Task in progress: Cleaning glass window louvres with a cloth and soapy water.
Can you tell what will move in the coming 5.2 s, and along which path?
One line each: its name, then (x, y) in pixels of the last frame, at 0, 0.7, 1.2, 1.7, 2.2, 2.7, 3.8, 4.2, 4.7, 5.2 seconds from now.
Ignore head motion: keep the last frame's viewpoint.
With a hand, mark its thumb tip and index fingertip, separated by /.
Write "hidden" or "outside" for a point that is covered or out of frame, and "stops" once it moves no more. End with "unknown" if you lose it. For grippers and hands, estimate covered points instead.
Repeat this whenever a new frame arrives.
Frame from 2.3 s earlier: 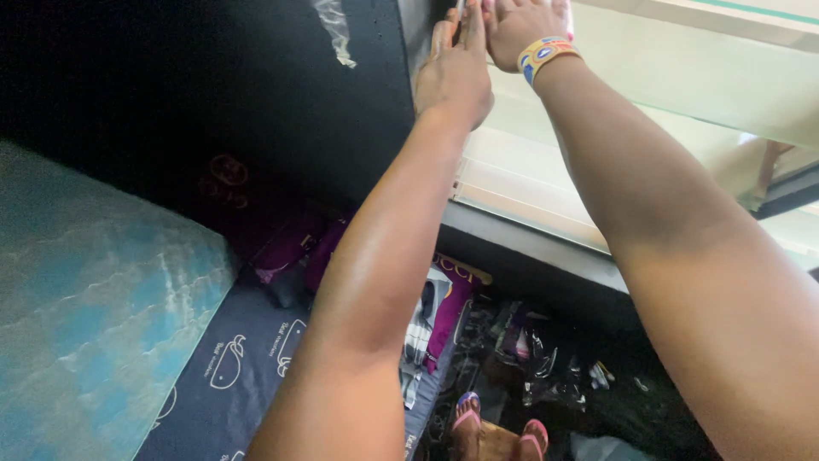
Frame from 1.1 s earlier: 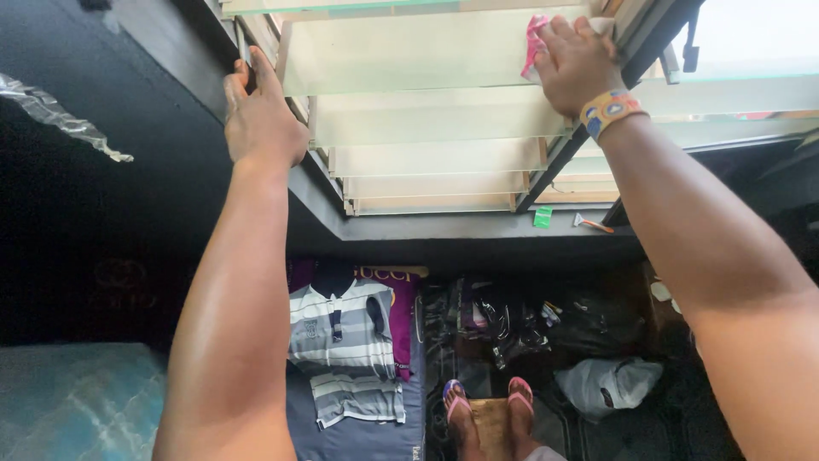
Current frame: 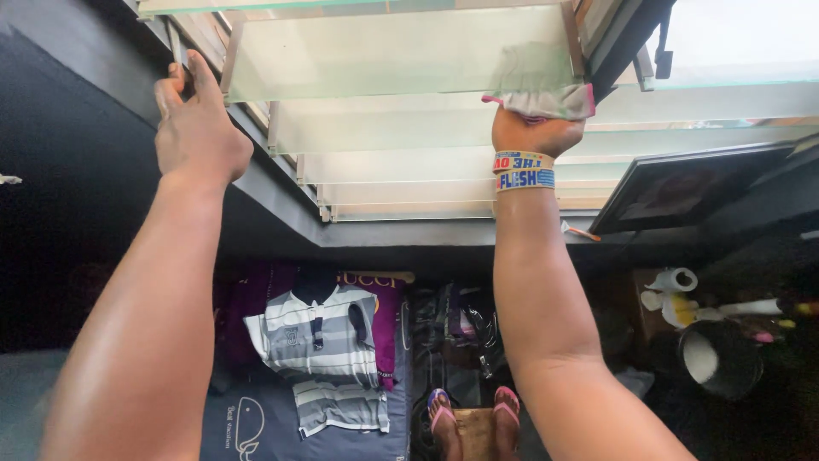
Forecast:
white striped cloth with pink trim: (537, 90) (529, 47) (527, 49) (524, 46) (478, 45) (501, 49) (467, 55) (362, 42) (280, 40) (268, 65)
left hand: (227, 136)/(185, 55) (225, 137)/(184, 57) (216, 143)/(179, 62) (220, 137)/(181, 60) (220, 137)/(181, 57) (222, 132)/(179, 56) (232, 125)/(176, 53) (229, 122)/(179, 51) stops
right hand: (586, 84)/(570, 64) (569, 55)/(548, 19) (562, 43)/(552, 9) (553, 43)/(531, 15) (515, 41)/(497, 11) (524, 49)/(506, 19) (504, 53)/(488, 21) (361, 35)/(367, 5) (270, 37)/(273, 8) (289, 48)/(260, 31)

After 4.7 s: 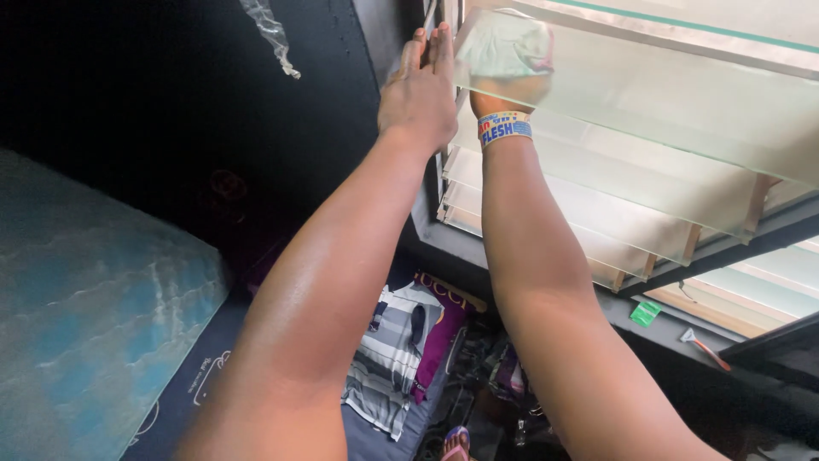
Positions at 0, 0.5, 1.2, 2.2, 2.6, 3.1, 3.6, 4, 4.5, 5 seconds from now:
white striped cloth with pink trim: (507, 47) (483, 64) (501, 139) (495, 107) (665, 179) (750, 135) (600, 110) (737, 161) (717, 158) (729, 156)
left hand: (436, 97)/(436, 23) (431, 94)/(431, 24) (436, 102)/(435, 33) (448, 113)/(441, 33) (455, 115)/(441, 38) (447, 116)/(441, 43) (453, 122)/(440, 49) (457, 123)/(445, 53) (446, 132)/(444, 59) (455, 131)/(445, 55)
right hand: (501, 42)/(517, 19) (511, 58)/(495, 34) (541, 126)/(503, 98) (488, 125)/(486, 93) (667, 180)/(692, 159) (723, 123)/(779, 110) (583, 116)/(591, 84) (718, 159)/(764, 140) (703, 157)/(745, 135) (706, 148)/(761, 134)

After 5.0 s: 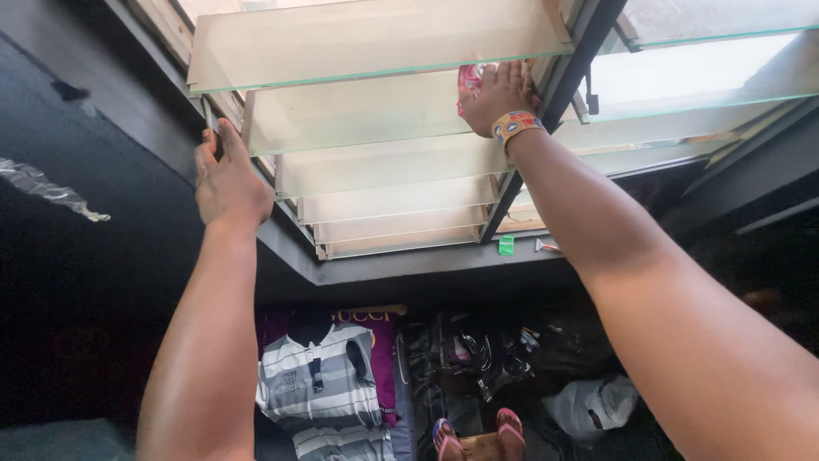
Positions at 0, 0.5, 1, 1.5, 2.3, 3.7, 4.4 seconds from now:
white striped cloth with pink trim: (481, 87) (431, 79) (261, 88) (311, 148) (566, 389) (557, 393) (542, 436)
left hand: (268, 175)/(216, 118) (251, 169)/(212, 110) (250, 163)/(211, 109) (264, 166)/(212, 114) (304, 198)/(284, 171) (468, 384)/(469, 377) (543, 452)/(529, 420)
right hand: (463, 90)/(491, 62) (411, 86)/(442, 55) (244, 109)/(252, 74) (314, 174)/(281, 167) (588, 371)/(558, 357) (653, 378)/(651, 385) (578, 414)/(566, 416)

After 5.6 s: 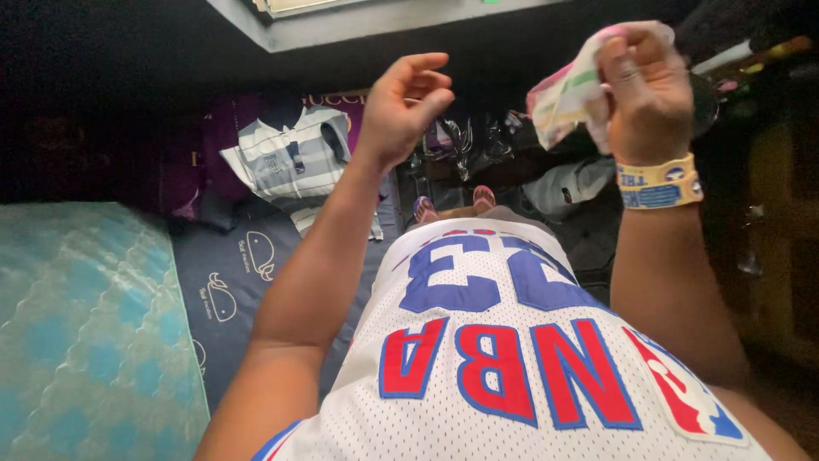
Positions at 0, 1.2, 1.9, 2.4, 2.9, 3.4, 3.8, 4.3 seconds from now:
white striped cloth with pink trim: (589, 83) (570, 62) (602, 131) (679, 117) (641, 91) (638, 111) (666, 110) (680, 104)
left hand: (446, 96)/(440, 55) outside (591, 183)/(602, 157) (608, 88)/(604, 79) (642, 65)/(649, 67) (636, 105)/(643, 97) (643, 110)/(655, 91) (653, 110)/(661, 91)
right hand: (621, 45)/(608, 51) (705, 38)/(672, 20) (621, 141)/(626, 123) (769, 142)/(748, 122) (651, 133)/(657, 125) (642, 130)/(647, 123) (675, 122)/(677, 119) (696, 113)/(706, 112)

